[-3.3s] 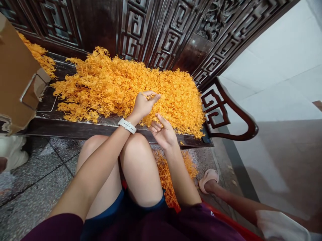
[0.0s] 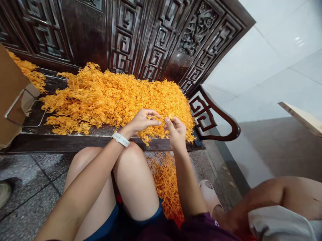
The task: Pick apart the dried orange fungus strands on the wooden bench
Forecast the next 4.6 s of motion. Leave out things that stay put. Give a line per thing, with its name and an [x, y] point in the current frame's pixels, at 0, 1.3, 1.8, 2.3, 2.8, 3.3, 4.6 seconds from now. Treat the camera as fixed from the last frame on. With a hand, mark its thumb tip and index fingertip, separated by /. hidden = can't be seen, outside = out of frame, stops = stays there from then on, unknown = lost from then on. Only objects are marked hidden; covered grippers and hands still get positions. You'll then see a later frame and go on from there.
orange dried fungus sprig: [153, 124] [159, 126] [134, 108] [152, 129] [150, 121] [154, 126] [134, 107]
left hand: [165, 123]/[161, 119] [169, 123]/[157, 116] [146, 99]/[133, 102] [169, 120]/[154, 117] [167, 118]/[159, 116] [168, 120]/[164, 125] [146, 96]/[141, 104]
right hand: [165, 117]/[166, 121] [170, 122]/[174, 123] [163, 214]/[164, 215] [160, 127]/[162, 125] [193, 125]/[182, 123] [167, 126]/[171, 121] outside/[166, 231]

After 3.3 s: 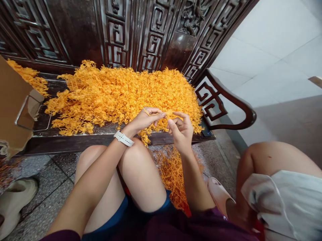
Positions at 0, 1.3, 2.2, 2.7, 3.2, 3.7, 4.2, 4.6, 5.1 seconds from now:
orange dried fungus sprig: [155, 120] [134, 103] [151, 120] [139, 114] [145, 114] [162, 120] [159, 125] [133, 107] [140, 115]
left hand: [169, 113]/[166, 119] [145, 90]/[141, 99] [152, 97]/[157, 102] [138, 97]/[138, 101] [141, 92]/[142, 96] [168, 116]/[164, 110] [170, 111]/[165, 123] [133, 85]/[137, 98] [134, 84]/[140, 103]
right hand: [169, 120]/[174, 114] outside/[171, 230] [161, 113]/[161, 117] [160, 239]/[166, 215] [167, 121]/[164, 126] [177, 112]/[181, 116] [202, 115]/[195, 121] [134, 230]/[132, 228] [167, 109]/[157, 112]

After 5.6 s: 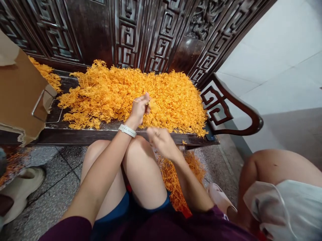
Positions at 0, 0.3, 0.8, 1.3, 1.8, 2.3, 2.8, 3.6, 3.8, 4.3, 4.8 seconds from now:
orange dried fungus sprig: [149, 107] [135, 104] [151, 111] [131, 100] [145, 104] [152, 112] [152, 110] [151, 107] [154, 107] [145, 103] [136, 102]
left hand: [151, 92]/[148, 101] [133, 83]/[133, 93] [153, 93]/[151, 107] [136, 82]/[134, 97] [149, 86]/[146, 102] [162, 98]/[155, 111] unknown
right hand: [145, 134]/[151, 146] [185, 161]/[152, 169] [160, 111]/[157, 118] [146, 167]/[150, 173] [165, 115]/[162, 117] [166, 114]/[161, 119] [163, 204]/[160, 199] [176, 112]/[167, 117] [174, 114]/[169, 118] [156, 180]/[157, 184] [188, 115]/[179, 116]

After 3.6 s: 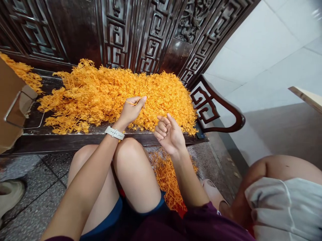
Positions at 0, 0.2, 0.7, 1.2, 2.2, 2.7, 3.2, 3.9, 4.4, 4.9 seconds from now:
orange dried fungus sprig: [142, 107] [145, 108] [136, 104] [127, 103] [157, 116] [151, 121] [158, 122] [144, 107] [152, 114] [153, 117]
left hand: [149, 96]/[143, 109] [151, 98]/[145, 111] [143, 90]/[136, 104] [123, 79]/[123, 95] [163, 116]/[158, 113] [156, 111]/[147, 109] [154, 112]/[148, 109] [149, 101]/[147, 106] [158, 111]/[153, 112] [161, 110]/[154, 113]
right hand: [166, 112]/[159, 117] [165, 114]/[160, 118] [148, 183]/[150, 186] [179, 115]/[170, 116] [167, 114]/[167, 120] [154, 139]/[161, 144] [174, 121]/[177, 128] [169, 120]/[169, 123] [152, 116]/[153, 116] [159, 114]/[159, 120]

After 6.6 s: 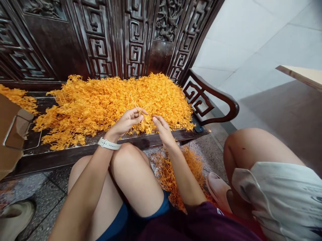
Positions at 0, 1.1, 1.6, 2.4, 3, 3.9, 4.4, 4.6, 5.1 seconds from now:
orange dried fungus sprig: [144, 119] [105, 102] [133, 118] [109, 104] [137, 115] [108, 105] [122, 109] [127, 114] [120, 110]
left hand: [146, 117]/[146, 114] [110, 99]/[107, 98] [133, 114]/[133, 109] [115, 101]/[111, 99] [141, 112]/[135, 108] [114, 97]/[109, 99] [131, 102]/[122, 103] [135, 105]/[127, 107] [128, 104]/[120, 106]
right hand: [153, 118]/[151, 117] [132, 168]/[126, 172] [146, 118]/[143, 120] [138, 157]/[133, 162] [142, 118]/[143, 121] [127, 200]/[121, 202] [136, 124]/[135, 122] [135, 118]/[136, 119] [122, 139]/[124, 141]

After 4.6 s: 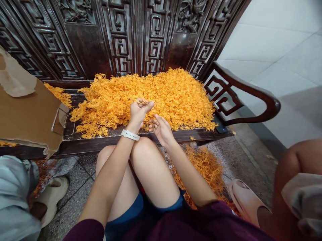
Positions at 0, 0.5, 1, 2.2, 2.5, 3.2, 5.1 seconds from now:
orange dried fungus sprig: [147, 110] [140, 106] [131, 99] [138, 102] [146, 109] [139, 113] [131, 99]
left hand: [156, 101]/[147, 103] [148, 101]/[140, 102] [138, 95]/[131, 94] [144, 102]/[138, 95] [149, 105]/[143, 96] [141, 112]/[141, 101] [135, 93]/[135, 96]
right hand: [155, 114]/[155, 116] [143, 133]/[145, 135] [166, 114]/[159, 113] [163, 116]/[157, 116] [154, 122]/[154, 127] [163, 118]/[157, 118] [144, 166]/[143, 167]

